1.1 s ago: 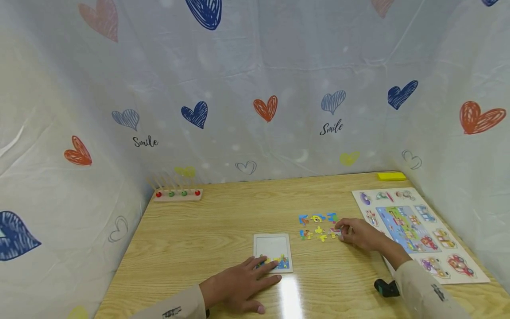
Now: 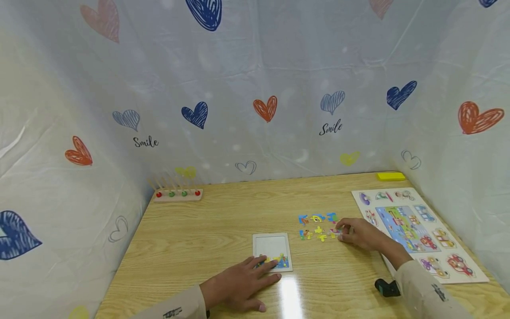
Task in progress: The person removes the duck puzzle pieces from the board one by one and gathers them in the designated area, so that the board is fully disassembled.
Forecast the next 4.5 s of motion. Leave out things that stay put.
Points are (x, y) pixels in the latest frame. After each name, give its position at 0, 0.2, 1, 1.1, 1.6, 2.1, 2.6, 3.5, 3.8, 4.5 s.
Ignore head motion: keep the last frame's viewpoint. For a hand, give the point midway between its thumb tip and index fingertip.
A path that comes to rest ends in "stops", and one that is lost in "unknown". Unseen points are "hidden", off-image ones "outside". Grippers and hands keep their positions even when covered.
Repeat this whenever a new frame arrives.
right hand: (335, 234) (335, 232) (318, 230) (314, 231) (291, 239) (270, 248) (263, 254) (262, 259) stops

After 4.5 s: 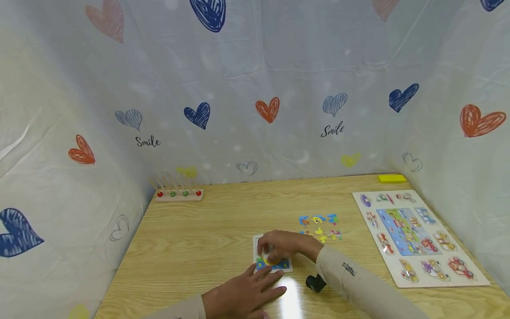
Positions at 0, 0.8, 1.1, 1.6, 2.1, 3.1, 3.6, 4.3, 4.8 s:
blue and green corner puzzle piece: (261, 261) (261, 261) (261, 261) (262, 260) (264, 260) (267, 258) (268, 254) (285, 236) (299, 236)
right hand: (264, 260) (259, 261) (259, 262) (260, 263) (262, 262) (266, 259) (266, 256) (281, 240) (294, 241)

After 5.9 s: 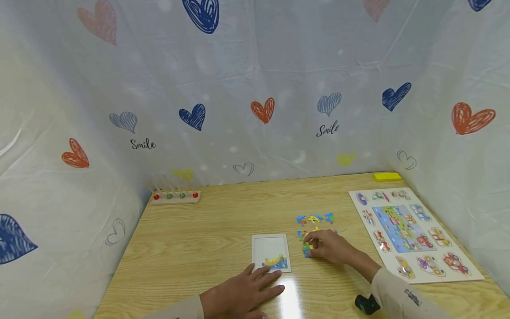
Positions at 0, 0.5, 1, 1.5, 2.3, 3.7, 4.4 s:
right hand: (303, 250) (306, 253) (307, 252) (304, 254) (301, 246) (275, 253) (270, 256)

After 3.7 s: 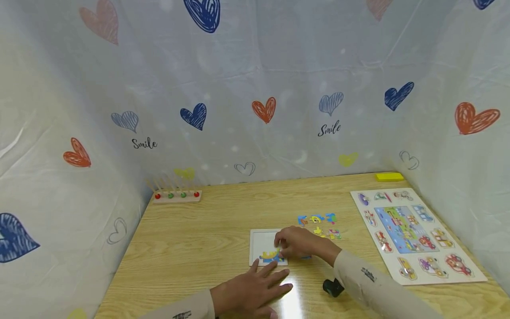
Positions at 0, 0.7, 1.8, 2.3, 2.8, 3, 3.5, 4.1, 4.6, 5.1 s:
yellow and blue duck-belly puzzle piece: (269, 256) (269, 256) (267, 256) (269, 255) (269, 255) (270, 254) (272, 248) (288, 236) (307, 234) (321, 238)
right hand: (275, 253) (271, 256) (270, 258) (271, 258) (270, 256) (271, 256) (273, 250) (287, 238) (307, 234) (320, 235)

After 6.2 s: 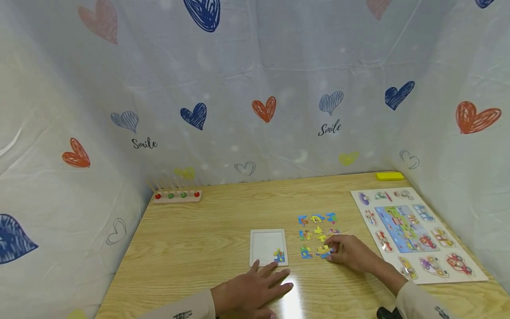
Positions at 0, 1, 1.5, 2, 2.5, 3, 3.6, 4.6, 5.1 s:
blue, yellow and green corner puzzle piece: (279, 256) (279, 256) (279, 256) (279, 256) (279, 256) (279, 256) (278, 255) (276, 253) (282, 244)
left hand: (284, 301) (285, 301) (284, 302) (280, 298) (264, 278) (264, 279) unknown
right hand: (323, 253) (323, 253) (323, 249) (316, 246) (302, 250) (284, 252) (274, 258) (271, 256) (276, 245)

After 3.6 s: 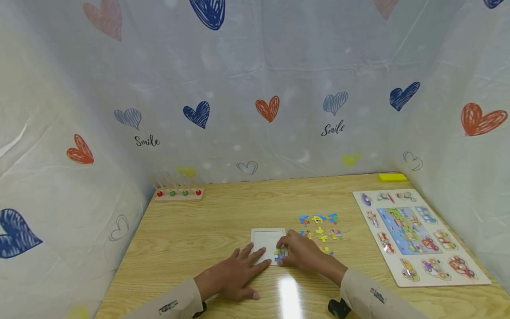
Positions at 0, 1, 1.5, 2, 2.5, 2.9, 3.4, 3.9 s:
blue, yellow and green corner puzzle piece: (280, 254) (278, 253) (284, 244) (312, 232) (339, 238) (345, 245) (343, 249) (341, 251)
right hand: (275, 257) (273, 256) (278, 245) (306, 232) (332, 237) (342, 243) (339, 249) (339, 252)

